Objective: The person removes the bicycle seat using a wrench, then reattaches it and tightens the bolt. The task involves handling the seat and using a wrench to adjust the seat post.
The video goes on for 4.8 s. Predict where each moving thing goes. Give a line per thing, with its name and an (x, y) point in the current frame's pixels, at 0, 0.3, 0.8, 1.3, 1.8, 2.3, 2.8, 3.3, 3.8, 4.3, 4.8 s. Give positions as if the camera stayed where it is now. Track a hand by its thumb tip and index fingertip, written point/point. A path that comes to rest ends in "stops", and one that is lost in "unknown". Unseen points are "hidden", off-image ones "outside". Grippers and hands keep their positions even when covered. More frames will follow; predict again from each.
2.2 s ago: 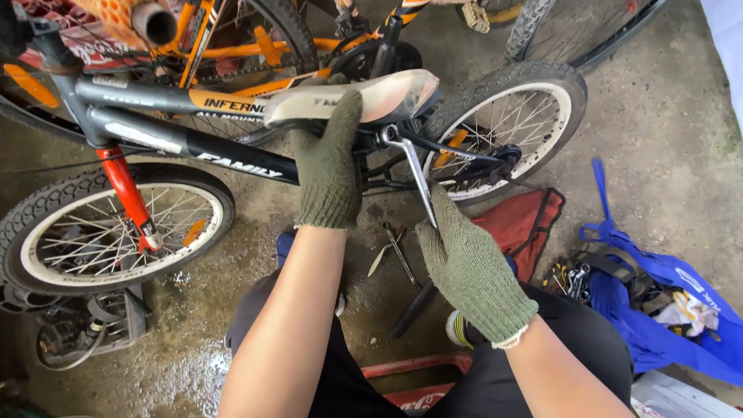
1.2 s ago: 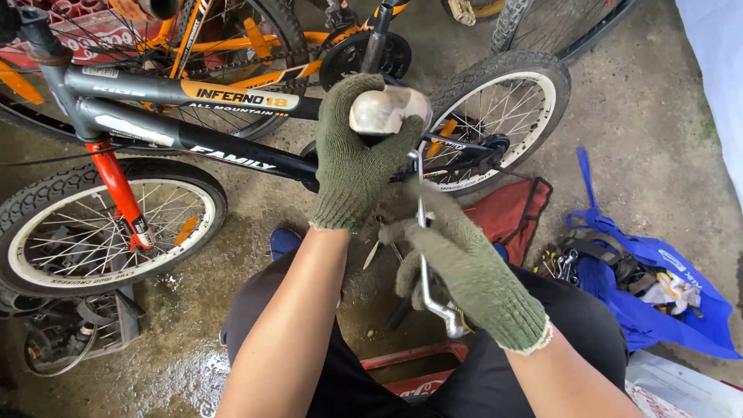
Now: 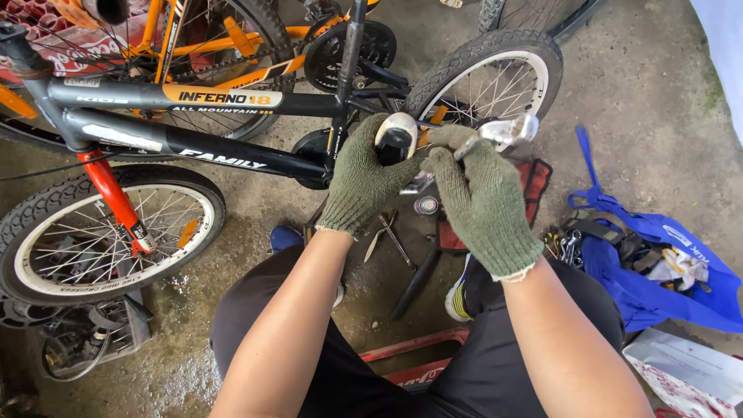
white and pink bicycle seat: (397, 137) (393, 133) (357, 109) (394, 121) (374, 113) (360, 111) (371, 112) (372, 113) (380, 116) (354, 109) (364, 110)
long silver ring wrench: (474, 144) (435, 225) (398, 218) (425, 252) (411, 151) (456, 185) (467, 178) (465, 188) (422, 237) (456, 182) (457, 180)
left hand: (428, 157)/(398, 121) (434, 142)/(392, 111) (375, 102)/(336, 95) (411, 137)/(382, 101) (391, 118)/(341, 83) (340, 112)/(342, 102) (357, 101)/(357, 95) (362, 123)/(350, 104) (403, 124)/(358, 91) (364, 92)/(329, 95) (353, 119)/(345, 104)
right hand: (431, 152)/(427, 139) (395, 198)/(397, 204) (413, 206)/(407, 158) (422, 170)/(415, 149) (417, 164)/(415, 141) (411, 159)/(407, 135) (410, 165)/(412, 141) (414, 171)/(419, 148) (419, 151)/(410, 166) (399, 160)/(402, 134) (409, 170)/(407, 141)

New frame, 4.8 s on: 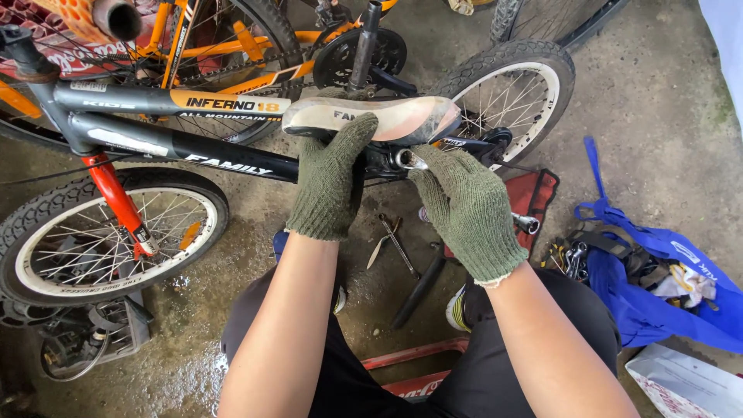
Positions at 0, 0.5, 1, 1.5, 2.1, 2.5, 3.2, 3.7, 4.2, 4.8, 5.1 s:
white and pink bicycle seat: (374, 117) (378, 122) (384, 125) (403, 131) (461, 98) (415, 105) (411, 121) (411, 140) (415, 125) (370, 114) (380, 118)
long silver ring wrench: (467, 192) (443, 174) (418, 163) (422, 269) (451, 202) (476, 146) (533, 191) (515, 203) (448, 251) (468, 150) (493, 153)
left hand: (363, 127)/(355, 110) (365, 121)/(344, 104) (408, 134)/(361, 104) (448, 173)/(439, 131) (447, 236)/(412, 104) (444, 152)/(381, 89) (433, 170)/(380, 105) (414, 196)/(394, 119) (429, 202)/(367, 124) (400, 171)/(371, 130) (375, 190)/(387, 150)
right hand: (418, 180)/(417, 151) (416, 178)/(421, 156) (419, 172)/(416, 166) (413, 188)/(416, 161) (481, 147)/(484, 119) (457, 152)/(472, 120) (458, 165)/(463, 139) (446, 178)/(448, 164) (455, 163)/(451, 148) (463, 149)/(477, 126) (483, 159)/(498, 137)

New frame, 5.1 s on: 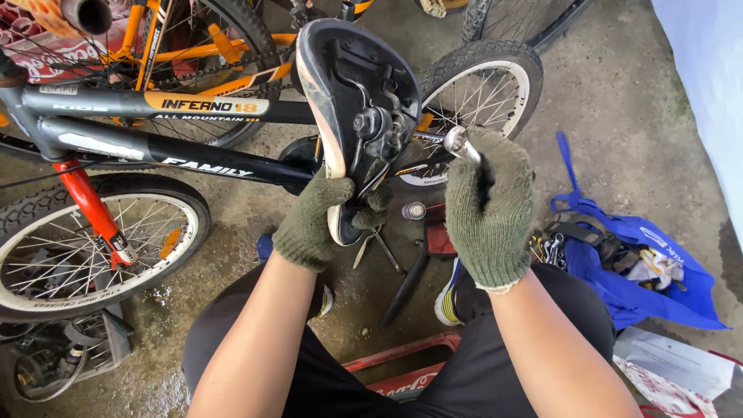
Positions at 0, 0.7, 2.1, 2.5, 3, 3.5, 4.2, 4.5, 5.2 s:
white and pink bicycle seat: (356, 120) (382, 127) (361, 121) (376, 154) (363, 143) (400, 158) (421, 176) (374, 153) (420, 131)
long silver ring wrench: (467, 150) (497, 187) (429, 169) (501, 181) (480, 137) (510, 140) (496, 145) (513, 160) (564, 148)
left hand: (354, 191)/(365, 151) (384, 209)/(357, 119) (379, 198)/(338, 115) (389, 228)/(354, 140) (378, 210)/(348, 140) (406, 236)/(367, 141) (427, 257)/(394, 165) (418, 195)/(362, 147) (457, 199)/(396, 134)
right hand: (457, 156)/(471, 134) (425, 169)/(421, 148) (413, 176)/(422, 138) (459, 179)/(444, 157) (482, 140)/(522, 100) (508, 124)/(496, 122) (524, 118)/(525, 135) (532, 137)/(531, 141) (603, 138)/(597, 125)

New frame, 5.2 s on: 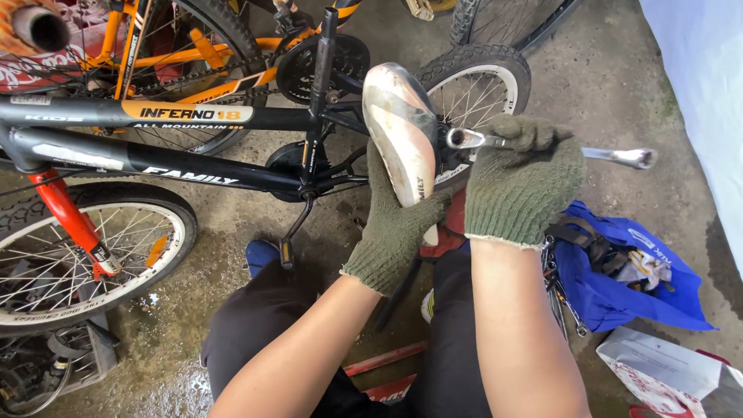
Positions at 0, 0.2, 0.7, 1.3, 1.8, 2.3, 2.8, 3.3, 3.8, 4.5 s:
white and pink bicycle seat: (403, 136) (408, 136) (387, 124) (379, 118) (449, 167) (398, 141) (344, 109) (339, 110) (342, 106) (394, 119)
long silver ring wrench: (546, 149) (561, 147) (541, 157) (537, 139) (553, 92) (543, 125) (493, 133) (494, 130) (474, 145) (547, 102)
left hand: (442, 203)/(379, 139) (449, 209)/(381, 135) (455, 219)/(361, 128) (412, 203)/(351, 113) (451, 264)/(422, 155) (443, 203)/(376, 132) (407, 165)/(337, 112) (406, 158)/(326, 106) (403, 173)/(320, 112) (409, 218)/(369, 114)
right hand: (582, 137)/(576, 125) (585, 145)/(577, 129) (555, 177)/(547, 141) (548, 129)/(534, 119) (542, 83)/(529, 77) (553, 106)/(545, 103) (472, 127)/(476, 123) (524, 120)/(506, 118) (493, 143)/(482, 141) (546, 101)/(542, 95)

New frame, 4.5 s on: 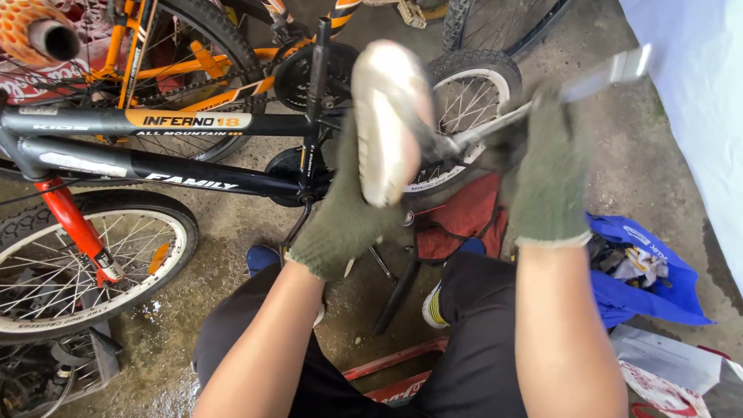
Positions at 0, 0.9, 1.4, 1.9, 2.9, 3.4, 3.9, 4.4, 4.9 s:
white and pink bicycle seat: (392, 122) (358, 118) (352, 106) (370, 100) (377, 116) (364, 104) (367, 104) (431, 146) (408, 136)
long silver ring wrench: (540, 104) (497, 137) (475, 155) (508, 134) (525, 131) (475, 149) (499, 149) (550, 93) (557, 121)
left hand: (408, 218)/(367, 117) (396, 191)/(344, 123) (403, 178)/(331, 115) (422, 186)/(342, 98) (411, 192)/(367, 116) (415, 176)/(340, 111) (411, 182)/(333, 108) (424, 233)/(400, 126) (419, 217)/(391, 126)
right hand: (539, 103)/(535, 98) (523, 130)/(511, 132) (501, 157)/(486, 146) (539, 120)/(519, 118) (555, 127)/(540, 118) (500, 147)/(491, 142) (517, 150)/(504, 141) (562, 78)/(554, 62) (583, 110)/(580, 104)

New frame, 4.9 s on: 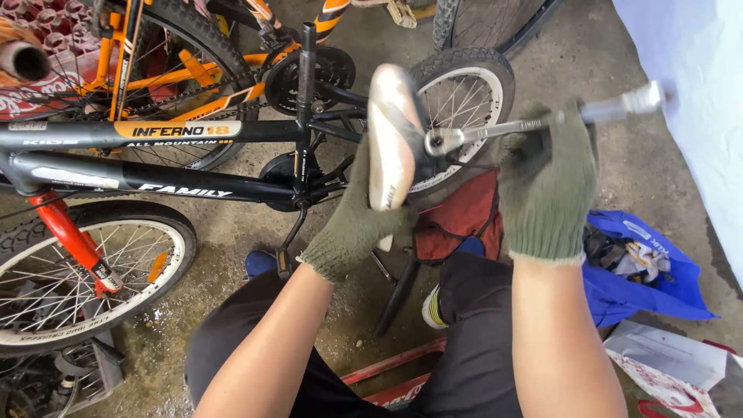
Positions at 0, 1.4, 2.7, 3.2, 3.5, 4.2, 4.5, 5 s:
white and pink bicycle seat: (395, 139) (434, 158) (370, 103) (366, 101) (357, 101) (464, 173) (452, 161) (374, 97)
long silver ring wrench: (543, 122) (565, 98) (491, 151) (513, 155) (504, 159) (552, 120) (569, 116) (522, 142)
left hand: (407, 222)/(378, 129) (420, 240)/(414, 147) (418, 187)/(345, 105) (418, 187)/(335, 106) (410, 182)/(328, 110) (440, 276)/(431, 163) (448, 256)/(426, 151) (421, 181)/(352, 103)
right hand: (569, 110)/(565, 103) (579, 78)/(573, 61) (518, 155)/(497, 133) (540, 158)/(524, 135) (528, 163)/(511, 143) (616, 90)/(602, 80) (608, 97)/(592, 101) (559, 152)/(552, 136)

